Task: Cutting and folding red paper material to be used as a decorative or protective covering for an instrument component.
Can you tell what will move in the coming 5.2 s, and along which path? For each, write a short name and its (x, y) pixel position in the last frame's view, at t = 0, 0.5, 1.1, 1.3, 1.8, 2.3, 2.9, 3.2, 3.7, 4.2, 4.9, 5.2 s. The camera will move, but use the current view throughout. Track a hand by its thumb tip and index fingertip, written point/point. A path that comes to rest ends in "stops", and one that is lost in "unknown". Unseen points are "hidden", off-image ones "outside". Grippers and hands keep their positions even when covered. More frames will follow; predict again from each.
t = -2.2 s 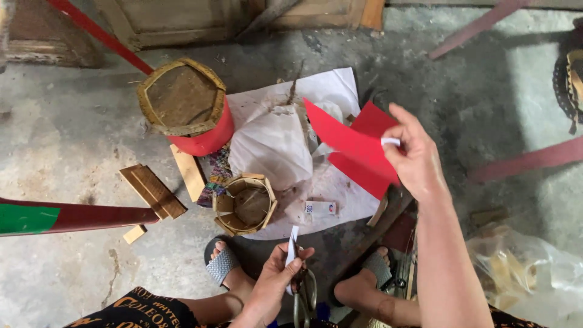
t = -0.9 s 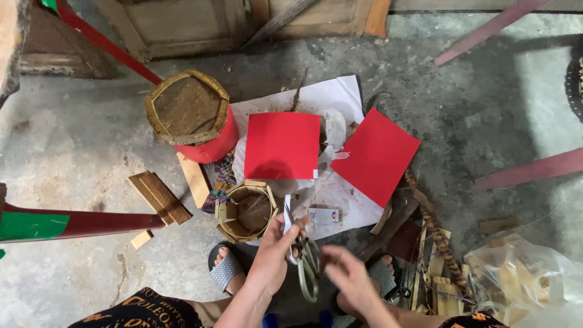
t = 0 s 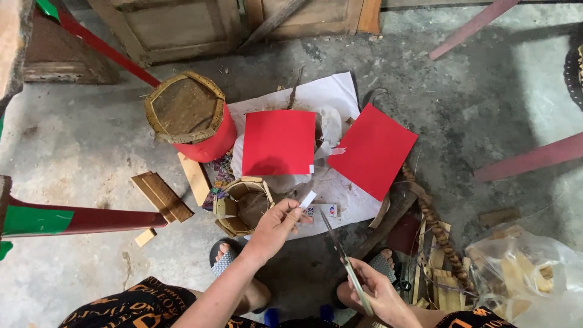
green-handled scissors: (345, 261) (345, 264) (345, 264) (344, 264) (345, 262) (344, 262) (344, 261) (341, 260) (340, 260) (341, 263) (338, 269) (335, 270)
roll of white tape: (301, 206) (305, 217) (305, 222) (305, 223) (307, 223) (308, 222) (308, 223) (308, 223) (308, 223) (309, 226) stops
left hand: (301, 210)/(304, 216) (306, 219)/(306, 226) (309, 223)/(309, 232) (311, 223)/(310, 231) (313, 224)/(312, 232) (313, 223)/(311, 231) (313, 224)/(312, 232) (313, 223)/(312, 231) (313, 224)/(313, 232) (314, 227)/(314, 233) stops
right hand: (348, 285)/(345, 258) (346, 286)/(340, 261) (347, 279)/(337, 261) (346, 276)/(336, 261) (346, 274)/(336, 261) (346, 275)/(336, 261) (345, 275)/(336, 261) (343, 276)/(336, 259) (341, 276)/(336, 256) (345, 276)/(339, 260) (334, 283)/(326, 264) (335, 293)/(324, 272)

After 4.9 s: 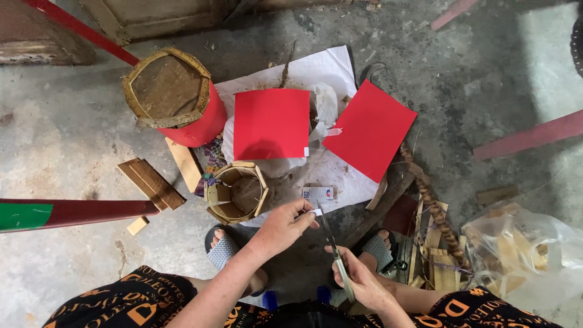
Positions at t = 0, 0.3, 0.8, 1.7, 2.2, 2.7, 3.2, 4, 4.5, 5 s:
green-handled scissors: (335, 253) (332, 254) (329, 257) (341, 248) (318, 240) (318, 246) (315, 247) (204, 225) (214, 223) (220, 230)
roll of white tape: (308, 214) (308, 214) (307, 216) (295, 201) (299, 224) (299, 232) (295, 232) (177, 214) (190, 218) (197, 224)
small white tape piece: hidden hidden hidden (327, 209) (311, 198) (306, 199) (323, 218) (321, 129) (313, 131) (312, 132)
left hand: (313, 214)/(313, 222) (315, 214)/(313, 222) (313, 220)/(313, 225) (305, 210)/(307, 206) (313, 238)/(303, 215) (314, 249)/(300, 216) (312, 251)/(297, 216) (195, 231)/(177, 200) (205, 231)/(192, 200) (211, 235)/(198, 206)
right hand: (332, 267)/(323, 248) (333, 277)/(322, 256) (329, 292)/(317, 256) (330, 280)/(344, 243) (313, 265)/(327, 234) (347, 218)/(344, 211) (328, 219)/(329, 221) (323, 130)/(325, 129) (313, 130)/(316, 131) (311, 131)/(315, 131)

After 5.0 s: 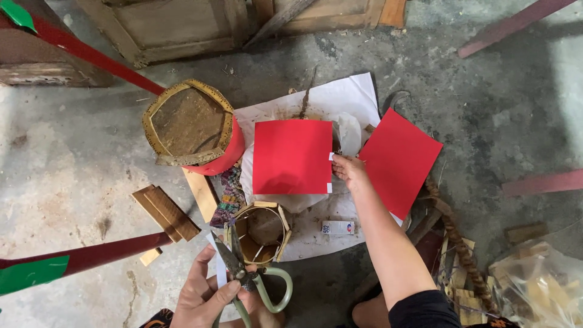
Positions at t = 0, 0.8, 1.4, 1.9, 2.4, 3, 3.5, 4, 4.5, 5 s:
green-handled scissors: (244, 275) (249, 281) (253, 283) (255, 286) (255, 286) (257, 285) (258, 286) (256, 292) (256, 292) (256, 280)
roll of white tape: (220, 269) (227, 271) (231, 272) (233, 273) (234, 273) (234, 273) (235, 272) (233, 277) (233, 278) (232, 267)
left hand: (236, 283)/(220, 247) (242, 291)/(225, 250) (247, 294)/(229, 252) (250, 296)/(230, 255) (253, 296)/(234, 253) (253, 295)/(234, 251) (253, 296)/(233, 253) (253, 303)/(234, 257) (250, 300)/(230, 258) (250, 288)/(232, 248)

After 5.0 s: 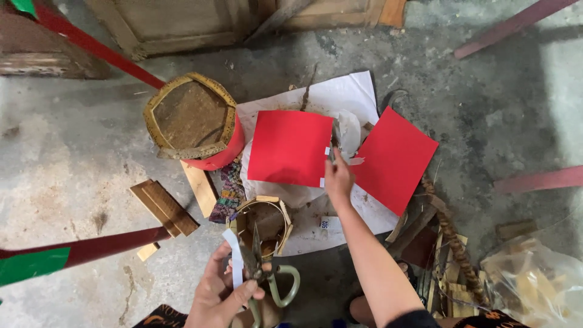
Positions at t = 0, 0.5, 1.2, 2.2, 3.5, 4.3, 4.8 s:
green-handled scissors: (260, 275) (288, 259) (374, 290) (372, 305) (365, 301) (364, 298) (363, 296)
roll of white tape: (236, 261) (261, 238) (288, 241) (308, 277) (299, 271) stops
left hand: (254, 283)/(235, 243) (283, 255)/(264, 216) (297, 246)/(293, 219) (309, 283)/(318, 268) (316, 292)/(325, 259) stops
right hand: (328, 161)/(334, 149) (299, 275)/(304, 254) (368, 289)/(357, 258) outside/(351, 301) (368, 319)/(351, 295) (362, 312)/(350, 291) (360, 312)/(355, 284)

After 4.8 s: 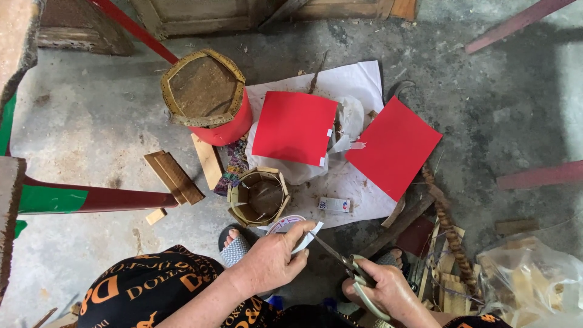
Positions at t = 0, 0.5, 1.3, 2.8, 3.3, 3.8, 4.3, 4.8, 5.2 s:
red paper sheet: (294, 128) (294, 128) (294, 128) (294, 128) (294, 128) (294, 128) (288, 126) (330, 117) (396, 269)
green-handled scissors: (351, 268) (351, 267) (353, 261) (338, 229) (330, 231) (341, 243) stops
roll of white tape: (288, 229) (290, 232) (296, 242) (317, 247) (302, 243) stops
small white tape piece: (329, 132) (329, 132) (329, 132) (329, 132) (329, 132) (329, 132) (329, 132) (338, 145) (374, 211)
small white tape piece: hidden hidden (313, 211) (336, 231) (422, 238) (506, 245) (492, 232) (474, 215) (406, 198)
left hand: (303, 254)/(314, 226) (306, 258)/(318, 231) (303, 254)/(312, 211) (318, 252)/(333, 232) (308, 264)/(328, 246) (330, 162)/(337, 159) (318, 109)/(310, 104) (335, 105)/(330, 101) (356, 146)/(351, 140)
right hand: (348, 285)/(346, 261) (347, 284)/(350, 265) (343, 293)/(353, 262) (339, 246)/(340, 246) (516, 258)/(515, 250) (515, 267)/(514, 249) unknown

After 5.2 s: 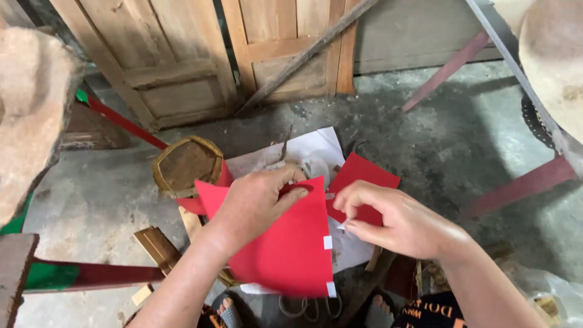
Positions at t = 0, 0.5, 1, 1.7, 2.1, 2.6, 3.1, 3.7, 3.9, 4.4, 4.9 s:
red paper sheet: (278, 244) (246, 263) (256, 249) (261, 248) (267, 249) (290, 247) (292, 249) (282, 254) (280, 255) (273, 257) (268, 258)
small white tape piece: (328, 242) (324, 261) (328, 265) (331, 267) (335, 268) (342, 279) (342, 282) (339, 283) (338, 274) (338, 255) (325, 244)
small white tape piece: (343, 225) (329, 233) (330, 230) (333, 229) (333, 230) (333, 235) (336, 238) (331, 240) (330, 233) (328, 224) hidden
left hand: (303, 191)/(299, 187) (303, 207)/(304, 202) (310, 210)/(313, 205) (314, 212)/(319, 209) (317, 214)/(322, 214) (320, 211)/(323, 220) (322, 219)/(324, 222) (322, 227)/(324, 225) (320, 222)/(323, 222) (319, 224)/(323, 221) (318, 223)/(315, 221)
right hand: (348, 225)/(359, 224) (335, 231)/(338, 231) (337, 229)/(339, 232) (342, 227)/(341, 231) (341, 226)/(339, 229) (340, 230)/(343, 233) (341, 232)/(345, 235) (337, 237)/(342, 236) (334, 236)/(336, 233) (331, 228)/(332, 223) (331, 233)/(328, 223)

